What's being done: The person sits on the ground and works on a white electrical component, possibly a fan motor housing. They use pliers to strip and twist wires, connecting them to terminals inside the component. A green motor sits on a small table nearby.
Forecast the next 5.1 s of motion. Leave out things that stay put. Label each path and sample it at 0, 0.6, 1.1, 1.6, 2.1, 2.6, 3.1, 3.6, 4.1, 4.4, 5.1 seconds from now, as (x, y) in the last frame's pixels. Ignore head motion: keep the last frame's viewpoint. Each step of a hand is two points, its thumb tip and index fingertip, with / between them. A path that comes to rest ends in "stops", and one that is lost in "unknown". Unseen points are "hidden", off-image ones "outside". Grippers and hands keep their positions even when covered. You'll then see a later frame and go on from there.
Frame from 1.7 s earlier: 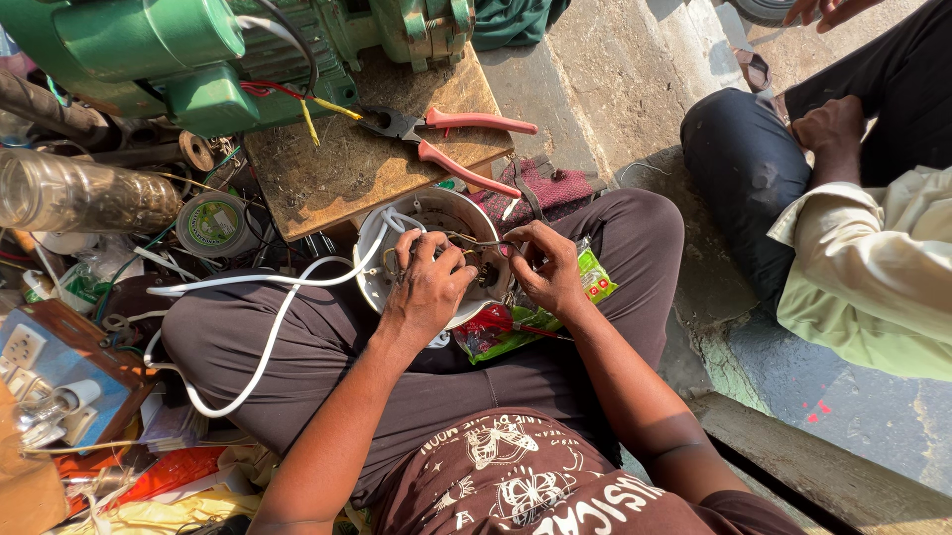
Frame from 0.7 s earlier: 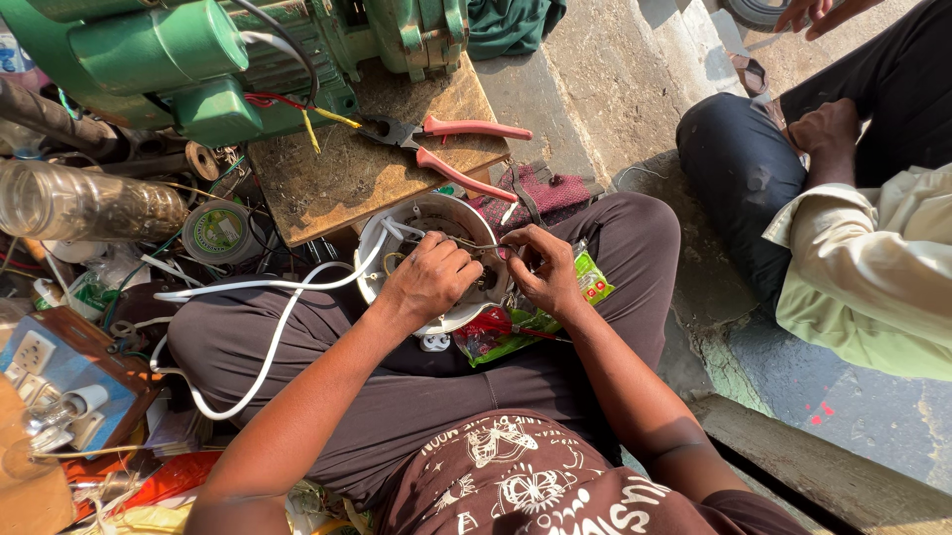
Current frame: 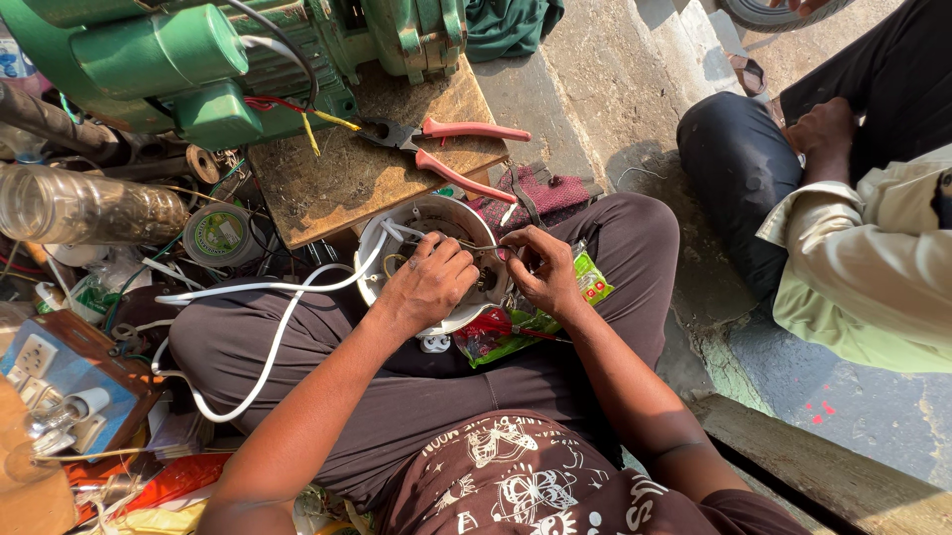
left hand: (463, 278)/(469, 271) (472, 284)/(469, 274) (465, 272)/(469, 265) (460, 280)/(467, 257) (488, 315)/(455, 294) (434, 279)/(455, 288) (415, 271)/(460, 279) (424, 270)/(472, 281) (428, 281)/(481, 270) (455, 296)/(466, 272) (457, 276)/(480, 271)
right hand: (506, 253)/(504, 243) (509, 256)/(505, 242) (502, 267)/(503, 247) (484, 283)/(477, 266) (489, 291)/(479, 272) (490, 291)/(482, 273) (489, 293)/(482, 273) (490, 291)/(481, 273) (484, 287)/(475, 269) stops

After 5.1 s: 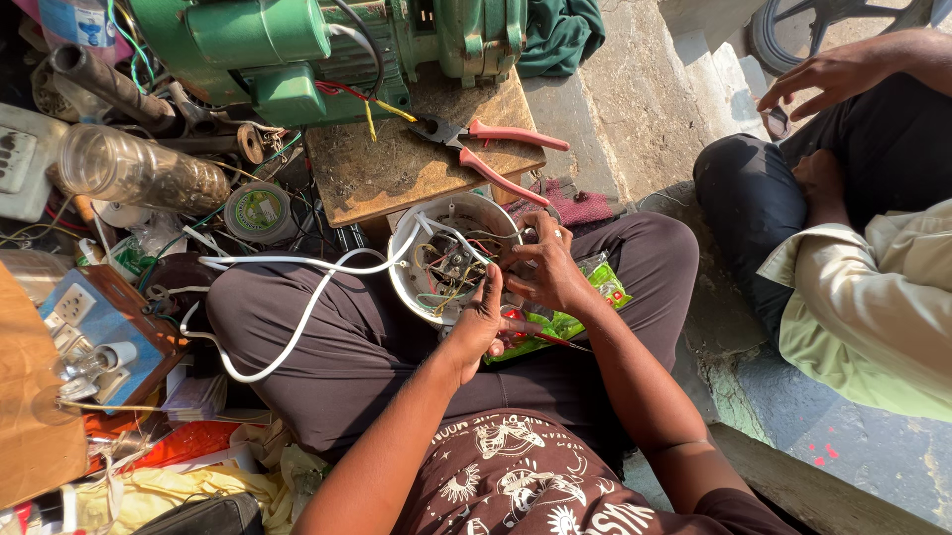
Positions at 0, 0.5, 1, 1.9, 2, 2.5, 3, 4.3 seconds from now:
left hand: (492, 269)/(506, 270) (536, 353)/(489, 281) (511, 318)/(488, 282) (483, 291)/(487, 282) (483, 294)/(488, 279) (481, 298)/(488, 282) (485, 279)/(498, 272) (488, 271)/(471, 282)

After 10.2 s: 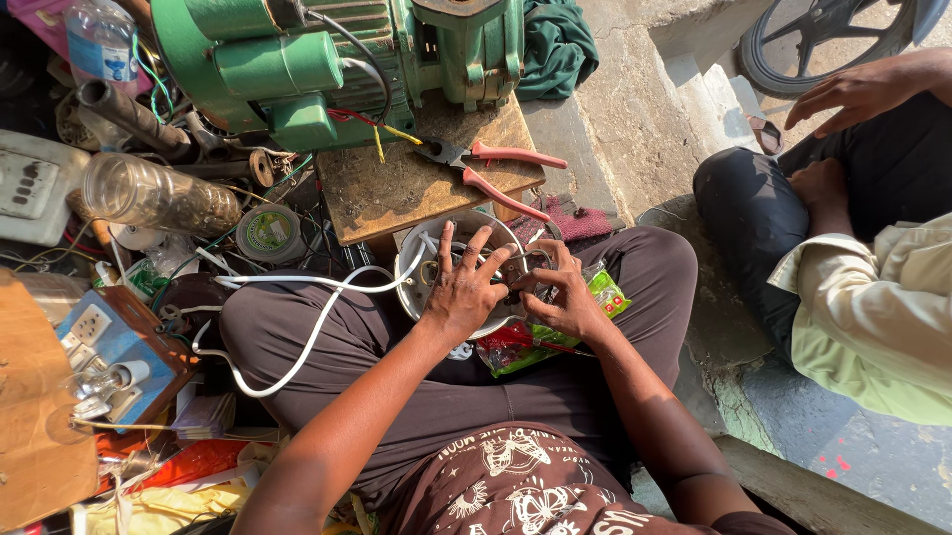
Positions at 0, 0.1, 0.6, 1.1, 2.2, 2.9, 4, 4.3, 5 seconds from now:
left hand: (495, 290)/(487, 303) (498, 288)/(492, 300) (492, 287)/(483, 302) (491, 287)/(485, 300) (464, 289)/(469, 282) (449, 291)/(436, 279) (388, 270)/(389, 255) (481, 297)/(471, 276) (483, 273)/(479, 275)
right hand: (526, 302)/(516, 288) (525, 301)/(515, 288) (526, 304)/(516, 290) (524, 304)/(516, 290) (525, 306)/(514, 291) (492, 293)/(480, 279) (503, 305)/(494, 296) (493, 296)/(496, 284) (533, 272)/(536, 262)

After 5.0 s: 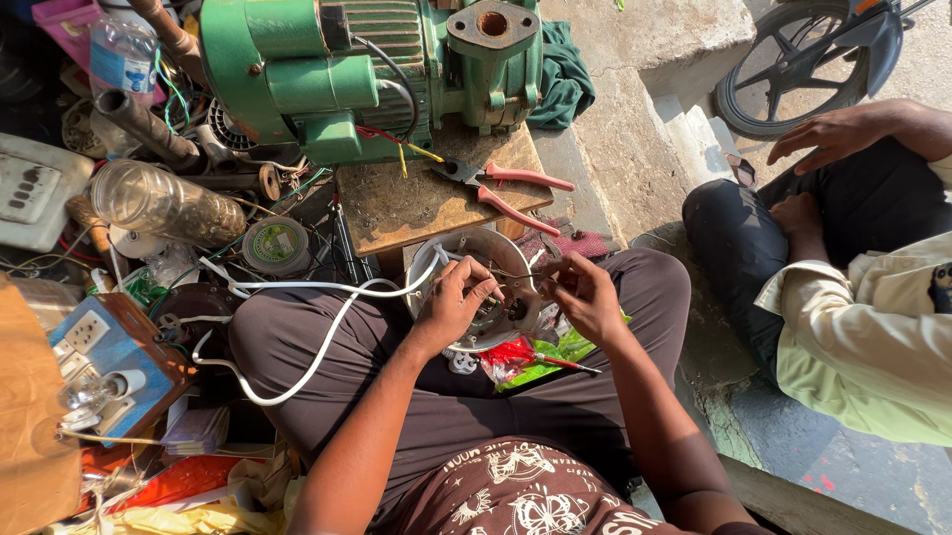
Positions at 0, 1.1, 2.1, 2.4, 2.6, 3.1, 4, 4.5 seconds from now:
right hand: (541, 282)/(543, 273) (525, 282)/(524, 271) (496, 280)/(502, 262) (498, 283)/(502, 263) (499, 281)/(504, 259) (503, 284)/(495, 270) (514, 289)/(521, 298) (504, 290)/(516, 299)

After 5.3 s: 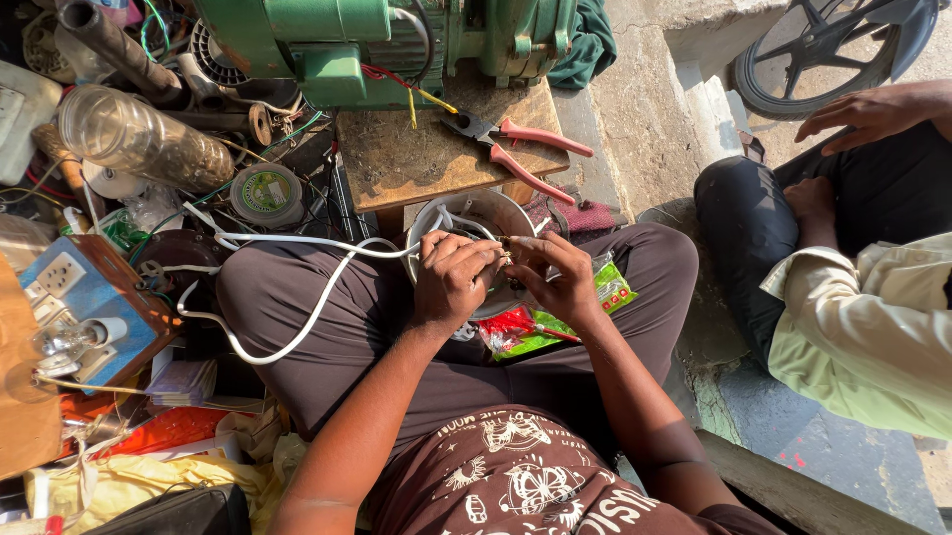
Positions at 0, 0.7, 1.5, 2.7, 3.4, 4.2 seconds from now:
left hand: (499, 259)/(498, 253) (497, 264)/(498, 253) (499, 263)/(502, 253) (443, 236)/(445, 221) (481, 256)/(479, 242) (475, 256)/(475, 249)
right hand: (513, 274)/(519, 246) (521, 255)/(509, 249) (509, 259)/(506, 253) (530, 261)/(536, 247) (493, 249)/(488, 241) (509, 246)/(507, 233)

